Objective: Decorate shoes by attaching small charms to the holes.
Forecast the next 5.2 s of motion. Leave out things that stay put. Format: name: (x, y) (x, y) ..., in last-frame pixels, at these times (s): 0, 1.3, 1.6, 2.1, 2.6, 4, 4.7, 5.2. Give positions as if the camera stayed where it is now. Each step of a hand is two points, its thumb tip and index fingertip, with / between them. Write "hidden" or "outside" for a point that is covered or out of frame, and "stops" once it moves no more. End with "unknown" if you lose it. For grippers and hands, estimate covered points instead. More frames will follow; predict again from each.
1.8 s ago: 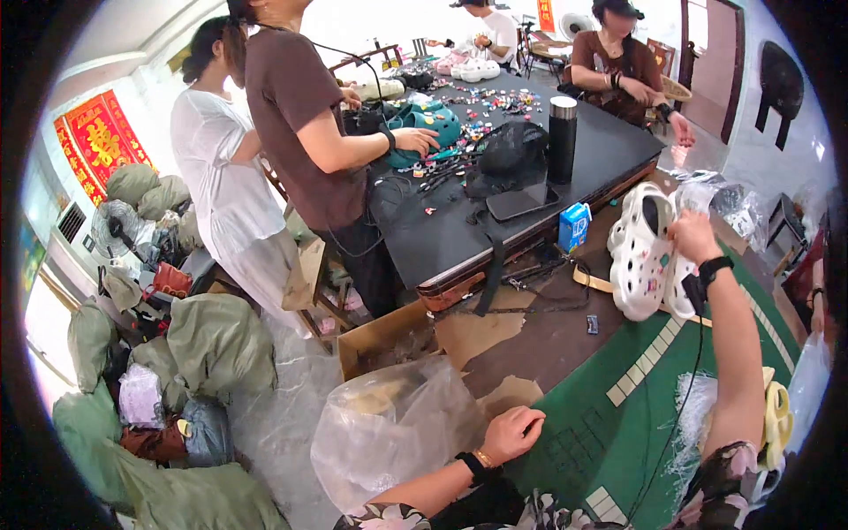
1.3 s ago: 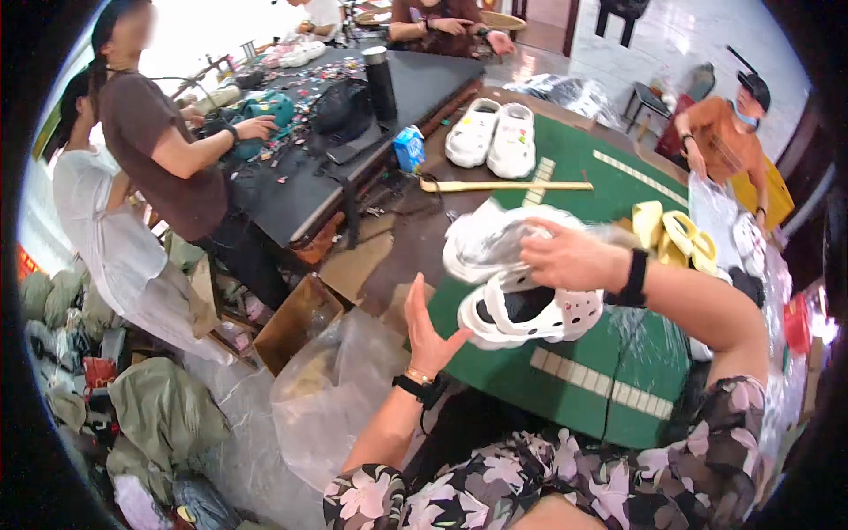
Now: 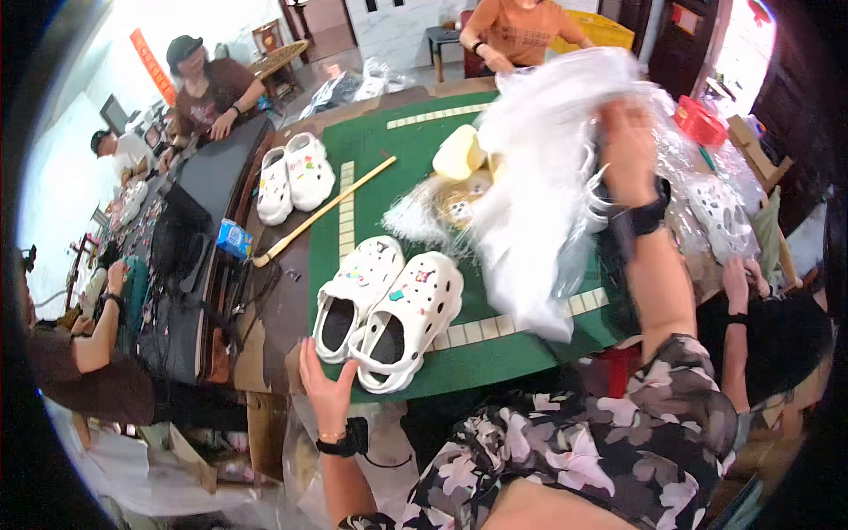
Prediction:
white clog with charms and wavy strap: (355, 294) (345, 313) (344, 313) (348, 316) (349, 316) (353, 325) (352, 330) (347, 330)
thin clear plastic tag fastener: hidden hidden hidden hidden hidden hidden (487, 252) (478, 291)
left hand: (352, 363)/(312, 339) (387, 336)/(377, 349) (391, 370)/(377, 357) (358, 342)/(333, 304) (357, 337)/(349, 317) (415, 335)/(399, 318) (411, 335)/(398, 318) (422, 335)/(404, 308)
right hand: (609, 110)/(600, 109) (429, 320)/(418, 284) (446, 343)/(423, 312) (425, 330)/(428, 314) (417, 317)/(416, 297) (502, 261)/(496, 261) (499, 259)/(497, 257) (484, 286)/(483, 284)

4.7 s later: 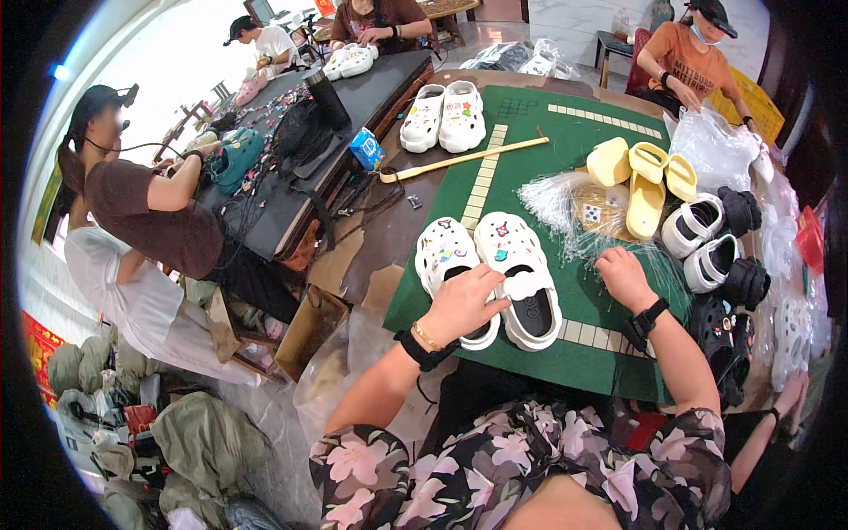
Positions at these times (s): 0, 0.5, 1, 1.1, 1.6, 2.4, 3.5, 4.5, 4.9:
thin clear plastic tag fastener: (596, 261) (580, 291) (566, 308) (566, 307) (444, 337) (470, 324) (431, 254) (530, 277) (528, 268)
left hand: (505, 303)/(501, 282) (517, 307)/(515, 275) (562, 314)/(557, 313) (559, 319)/(556, 319) (430, 368)/(428, 364) (442, 291)/(441, 292) (429, 232)/(434, 242) (533, 261)/(528, 266) (531, 247)/(529, 248)
right hand: (604, 272)/(603, 270) (587, 288)/(587, 286) (569, 315)/(572, 309) (571, 306)/(573, 301) (616, 259)/(608, 252) (508, 356)/(508, 370) (529, 342)/(530, 351) (536, 312)/(524, 297) (544, 307)/(534, 297)

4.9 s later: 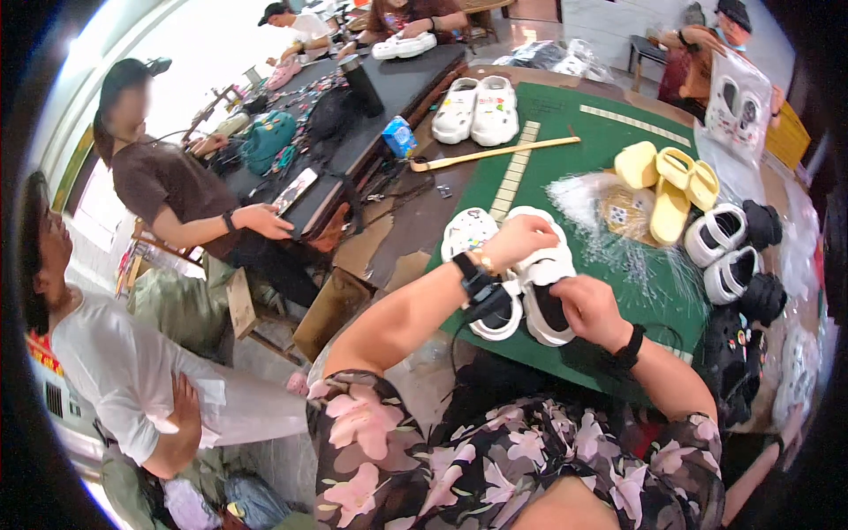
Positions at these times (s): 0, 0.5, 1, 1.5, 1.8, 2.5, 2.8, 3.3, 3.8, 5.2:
thin clear plastic tag fastener: (553, 262) (539, 239) (532, 248) (530, 253) (531, 254) (540, 255) (542, 253) (540, 247) (533, 243) hidden
left hand: (556, 243)/(554, 244) (532, 233)/(535, 241) (521, 241)/(525, 255) (519, 244)/(523, 258) (520, 245)/(523, 260) (537, 254)/(533, 266) (535, 251)/(530, 263) (533, 247)/(529, 241) (530, 250)/(522, 254) (434, 176)/(448, 173)
right hand: (565, 302)/(557, 291) (549, 246)/(543, 241) (543, 252)/(540, 249) (541, 255)/(538, 252) (542, 255)/(539, 254) (546, 255)/(545, 258) (548, 254)/(547, 257) (547, 255)/(548, 257) (539, 250)/(539, 246) (592, 155)/(572, 153)

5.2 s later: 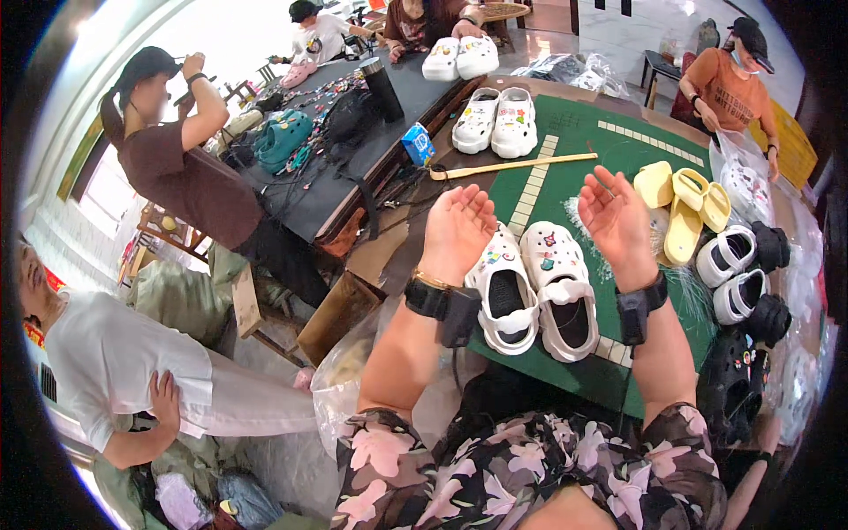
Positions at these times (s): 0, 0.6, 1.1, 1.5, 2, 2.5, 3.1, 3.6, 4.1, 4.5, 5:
white clog with charms and wavy strap: (559, 289) (565, 276) (582, 288) (699, 174) (784, 276) stops
white clog with charms and wavy strap: (502, 289) (500, 284) (509, 283) (686, 229) (762, 222) (747, 227) stops
white clog with charms and plain strap: (441, 60) (441, 60) (441, 60) (441, 60) (441, 60) (441, 60) (449, 101) (479, 109) (500, 267) (497, 281) (497, 291)
white clog with charms and plain strap: (477, 56) (477, 56) (477, 56) (477, 56) (477, 56) (477, 56) (502, 86) (543, 96) (555, 280) (556, 284) (542, 265)
left hand: (459, 187)/(472, 184) (435, 236)/(442, 229) (462, 267)/(463, 259) (470, 275)/(473, 263) (476, 285)/(479, 279) (420, 145)/(422, 158) (423, 124)/(435, 126) (455, 156)/(457, 159) (476, 316)/(467, 295) (516, 234)/(541, 233) (502, 249)/(500, 247)
right hand: (615, 175)/(596, 172) (535, 320)/(531, 283) (537, 312)/(542, 303) (732, 226)/(745, 218) (767, 253)/(772, 246) (601, 94)/(607, 99) (521, 94)/(521, 109) (581, 140)/(568, 145) (563, 313)/(555, 320) (568, 310)/(572, 310) (598, 293)/(594, 287)

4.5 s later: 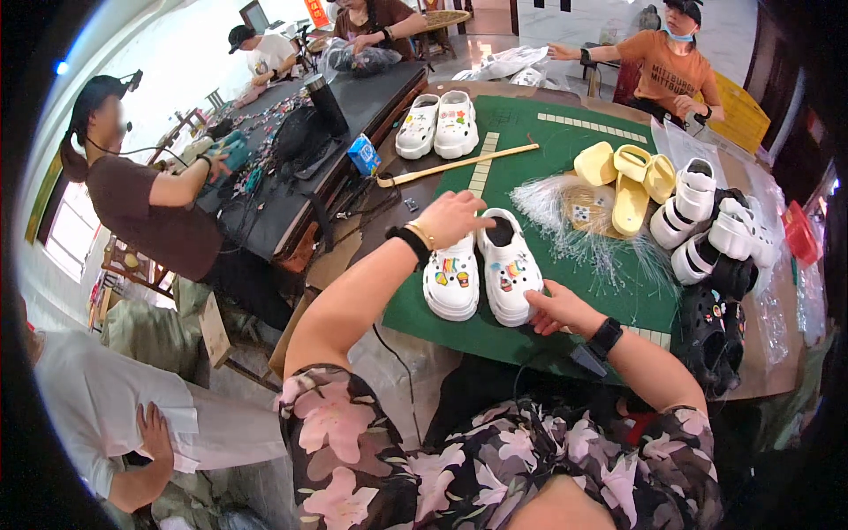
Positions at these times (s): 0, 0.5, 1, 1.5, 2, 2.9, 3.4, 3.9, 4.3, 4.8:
white clog with charms and plain strap: (452, 272) (451, 284) (520, 259) (524, 252) (532, 260) (516, 263) stops
white clog with charms and plain strap: (510, 268) (493, 254) (465, 263) (468, 261) (480, 259) (464, 273) (464, 273) (464, 273) (468, 264) (468, 262)
crumpled clear plastic wrap: hidden hidden (512, 257) (501, 254) (796, 208) hidden hidden hidden hidden hidden
left hand: (467, 228)/(490, 224) (455, 244)/(453, 242) (488, 265)/(469, 277) (486, 277)/(466, 266) (491, 292)/(474, 274) (493, 280)/(494, 254) (457, 197)/(465, 184) (463, 211)/(463, 192) (480, 290)/(473, 262) (496, 274)/(493, 256)
right hand: (527, 293)/(532, 294) (555, 274)/(551, 269) (522, 267)/(522, 256) (513, 272)/(517, 268) (788, 227)/(787, 228) (530, 267)/(530, 256) (571, 182)/(548, 176) (569, 198)/(563, 182) (603, 265)/(604, 259) (602, 269)/(597, 266)

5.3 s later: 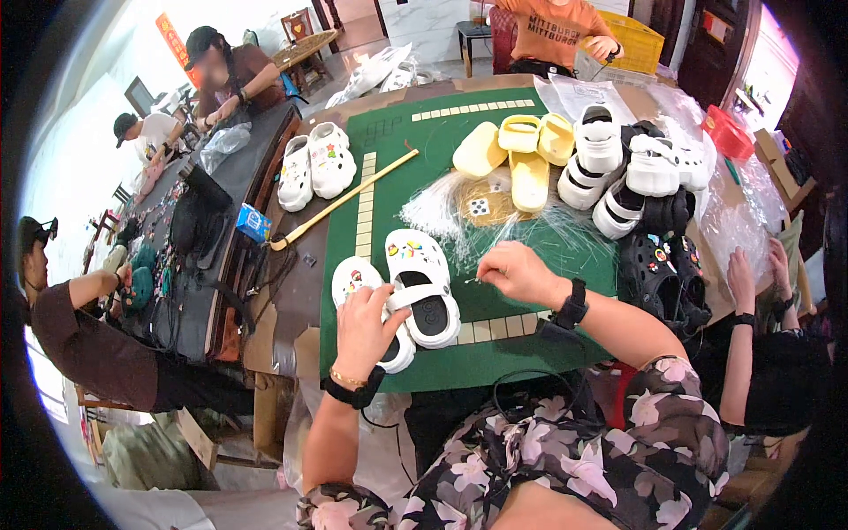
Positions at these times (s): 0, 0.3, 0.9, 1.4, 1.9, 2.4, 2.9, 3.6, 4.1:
thin clear plastic tag fastener: (472, 280) (459, 285) (430, 315) (401, 358) (384, 337) (386, 321) (337, 288) (418, 299) (422, 296)
left hand: (405, 309)/(393, 291) (454, 305)/(447, 286) (409, 325)/(407, 323) (394, 363)/(389, 361) (357, 327)/(354, 320) (362, 305)/(371, 308) (323, 269)/(330, 274) (412, 281)/(409, 282) (417, 284)/(416, 286)
right hand: (488, 276)/(489, 275) (474, 282)/(475, 278) (519, 262)/(517, 263) (451, 309)/(441, 303) (432, 351)/(439, 361) (408, 339)/(412, 345) (467, 348)/(462, 344) (436, 347)/(435, 340) (434, 323)/(429, 312)

